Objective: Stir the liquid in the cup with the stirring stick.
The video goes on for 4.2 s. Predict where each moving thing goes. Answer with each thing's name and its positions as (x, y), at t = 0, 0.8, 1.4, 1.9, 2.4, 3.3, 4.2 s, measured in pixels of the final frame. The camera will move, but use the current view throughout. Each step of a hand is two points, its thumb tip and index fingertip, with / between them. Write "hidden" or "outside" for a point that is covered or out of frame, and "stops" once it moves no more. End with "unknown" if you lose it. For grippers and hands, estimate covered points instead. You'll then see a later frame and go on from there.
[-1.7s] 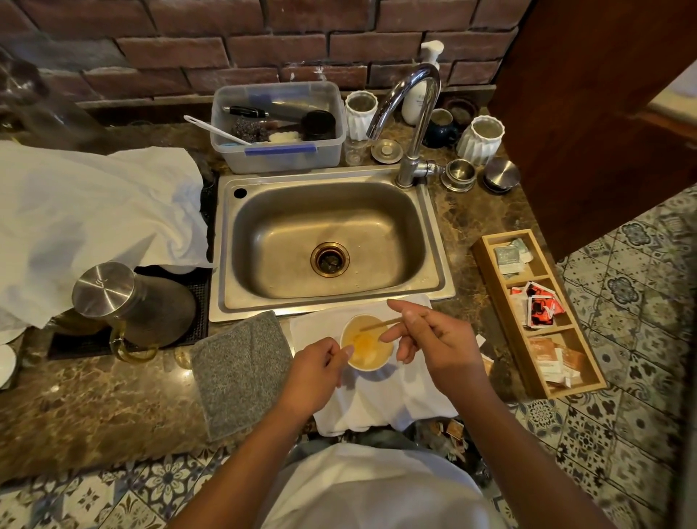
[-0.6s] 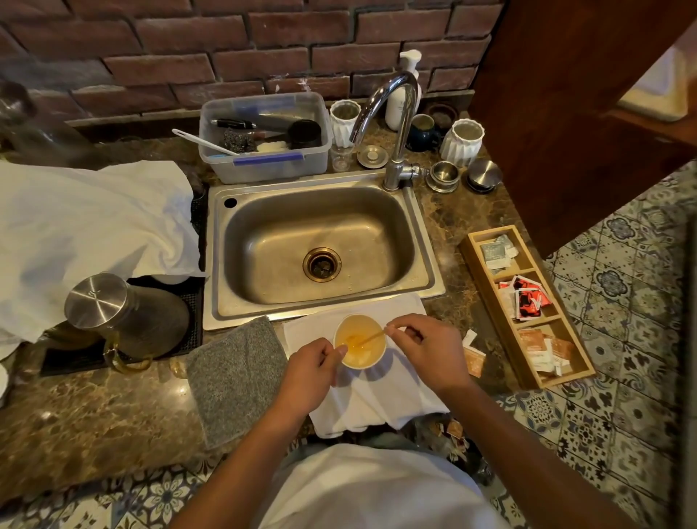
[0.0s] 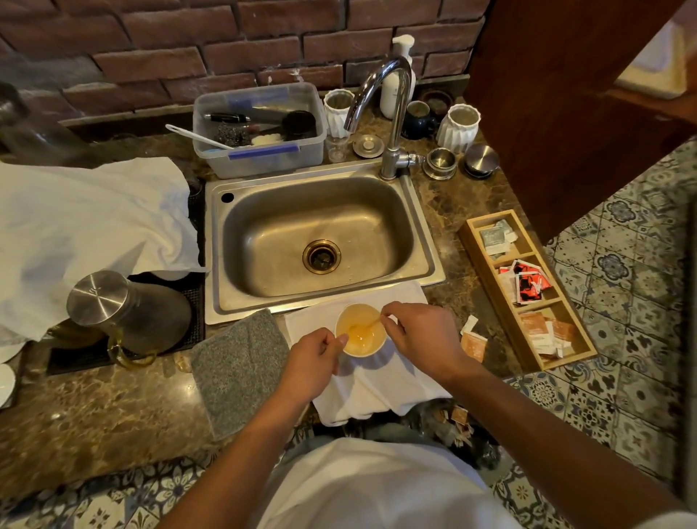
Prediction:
wooden stirring stick: (374, 324) (374, 340) (367, 325) (372, 338) (368, 323) stops
right hand: (383, 317)/(382, 310) (381, 331)/(379, 326) (378, 318)/(377, 317) (381, 325)/(379, 322) (377, 319)/(381, 319) (375, 318)/(381, 318) (376, 312)/(381, 312)

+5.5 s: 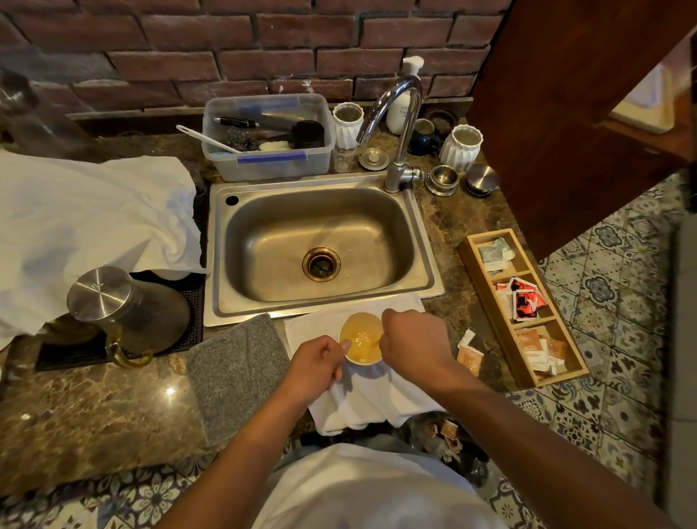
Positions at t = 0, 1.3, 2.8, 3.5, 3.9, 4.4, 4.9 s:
wooden stirring stick: (374, 341) (357, 337) hidden hidden (364, 338) (356, 349) (383, 340)
right hand: (384, 330)/(388, 322) (359, 337)/(363, 327) (373, 346)/(378, 329) (377, 347)/(381, 334) (365, 339)/(369, 321) (365, 342)/(368, 342) (422, 334)/(421, 341)

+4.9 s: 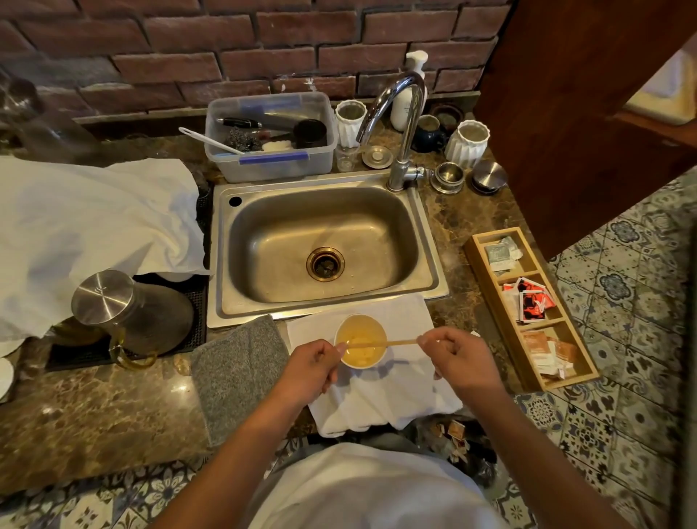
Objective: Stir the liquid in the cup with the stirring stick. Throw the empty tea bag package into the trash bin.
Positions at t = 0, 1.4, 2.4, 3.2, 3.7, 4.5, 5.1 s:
wooden stirring stick: (383, 344) (408, 351) stops
left hand: (345, 344)/(337, 368) (347, 343)/(343, 366) (340, 333)/(336, 364) (471, 325)/(466, 315) (483, 333)/(482, 310) (478, 330)/(476, 323) (463, 335)/(461, 330)
right hand: (423, 337)/(422, 344) (428, 386)/(430, 400) (433, 369)/(426, 374) (480, 367)/(491, 358) (476, 375)/(491, 353) stops

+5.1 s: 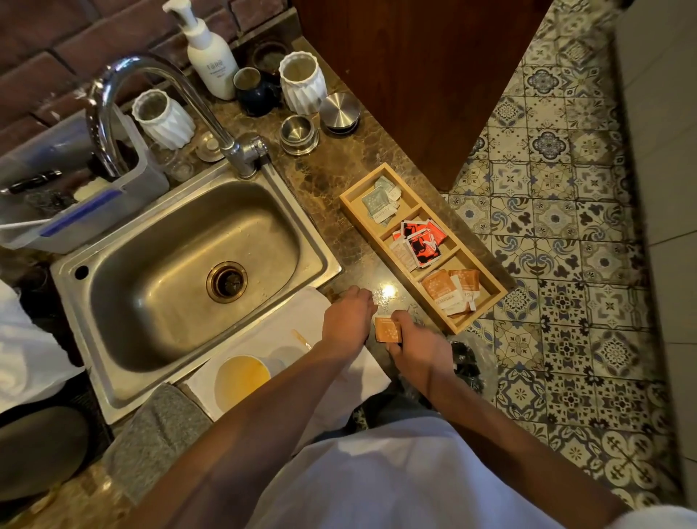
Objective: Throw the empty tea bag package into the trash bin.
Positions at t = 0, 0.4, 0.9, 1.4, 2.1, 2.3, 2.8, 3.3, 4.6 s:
empty orange and white tea bag package: (388, 329) (394, 324) (383, 310) (366, 308) (342, 370) (349, 400) (470, 461) (581, 509) (454, 396)
torn white wrapper strip: hidden (372, 318) (357, 308) (331, 311) (281, 337) (283, 352) (387, 401) (491, 439) (438, 377)
left hand: (369, 306)/(368, 301) (362, 300)/(357, 313) (345, 296)/(349, 309) (314, 300)/(319, 302) (257, 333)/(265, 338) (256, 347)/(265, 356) (365, 392)/(371, 401) (476, 439)/(480, 455) (433, 369)/(431, 376)
right hand: (388, 340)/(394, 318) (396, 329)/(400, 338) (385, 315)/(393, 326) (369, 314)/(371, 317) (353, 373)/(353, 379) (360, 402)/(357, 407) (467, 464)/(465, 467) (567, 505)/(564, 526) (458, 401)/(450, 402)

